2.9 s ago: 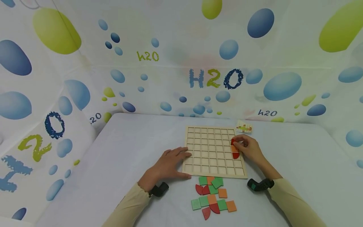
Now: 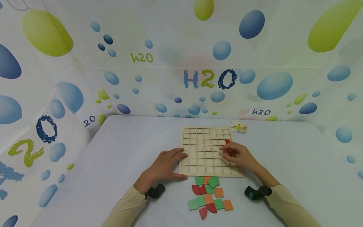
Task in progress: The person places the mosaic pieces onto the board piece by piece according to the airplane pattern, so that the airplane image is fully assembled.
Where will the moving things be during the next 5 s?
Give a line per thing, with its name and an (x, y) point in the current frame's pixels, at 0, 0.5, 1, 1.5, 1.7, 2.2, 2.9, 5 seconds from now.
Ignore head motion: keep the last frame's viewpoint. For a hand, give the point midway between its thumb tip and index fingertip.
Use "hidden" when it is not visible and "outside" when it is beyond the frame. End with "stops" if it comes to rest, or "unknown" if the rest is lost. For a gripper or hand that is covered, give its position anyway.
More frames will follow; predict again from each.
orange square tile: (219, 192) (219, 192) (219, 192) (219, 192) (219, 192) (219, 193) (219, 193) (220, 179)
right hand: (218, 153) (214, 162) (213, 173) (214, 185) (214, 188) (216, 194) (215, 194) (216, 180)

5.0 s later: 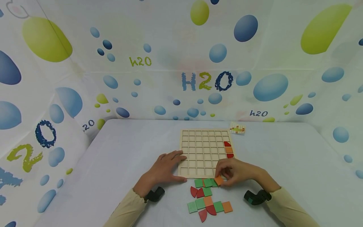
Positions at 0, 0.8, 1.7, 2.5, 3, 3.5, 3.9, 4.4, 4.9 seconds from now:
orange square tile: (219, 180) (222, 168) (224, 158) stops
right hand: (215, 181) (218, 169) (221, 160) (220, 160) (218, 159) (216, 166) (216, 174) (218, 185) (222, 199)

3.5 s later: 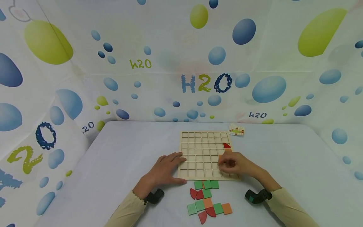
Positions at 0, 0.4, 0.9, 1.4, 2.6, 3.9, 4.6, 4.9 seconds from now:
orange square tile: (227, 209) (227, 209) (227, 209) (227, 209) (227, 208) (225, 202) (225, 199) (225, 193)
right hand: (216, 168) (216, 175) (218, 187) (222, 201) (221, 209) (219, 204) (219, 201) (219, 196)

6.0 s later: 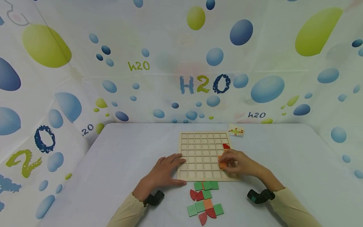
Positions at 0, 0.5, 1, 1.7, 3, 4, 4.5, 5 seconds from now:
orange square tile: (223, 165) (223, 159) (221, 156) (221, 154) stops
right hand: (217, 166) (218, 161) (218, 159) (218, 156) (217, 156) (211, 163) (206, 171) (203, 183)

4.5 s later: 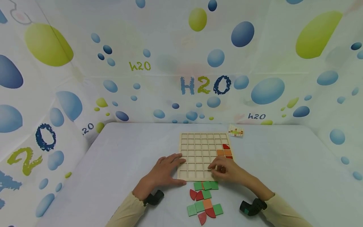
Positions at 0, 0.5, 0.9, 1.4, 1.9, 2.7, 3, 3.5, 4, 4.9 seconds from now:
green square tile: (207, 185) (207, 185) (207, 186) (207, 186) (209, 184) (212, 174) (214, 170) (217, 162) (216, 160) (214, 159)
right hand: (206, 171) (202, 183) (202, 188) (203, 188) (205, 186) (209, 176) (210, 172) (213, 165) (213, 163) (211, 162)

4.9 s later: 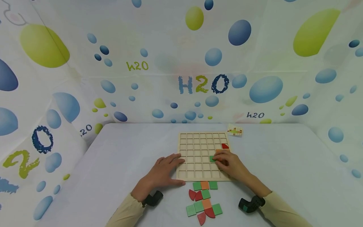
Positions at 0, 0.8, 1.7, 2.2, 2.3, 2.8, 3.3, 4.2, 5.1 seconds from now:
green square tile: (213, 185) (213, 185) (213, 185) (213, 185) (213, 185) (211, 190) (212, 191) (213, 193) (213, 184)
right hand: (210, 161) (211, 160) (205, 174) (206, 189) (206, 190) (206, 191) (206, 193) (208, 197) (207, 188)

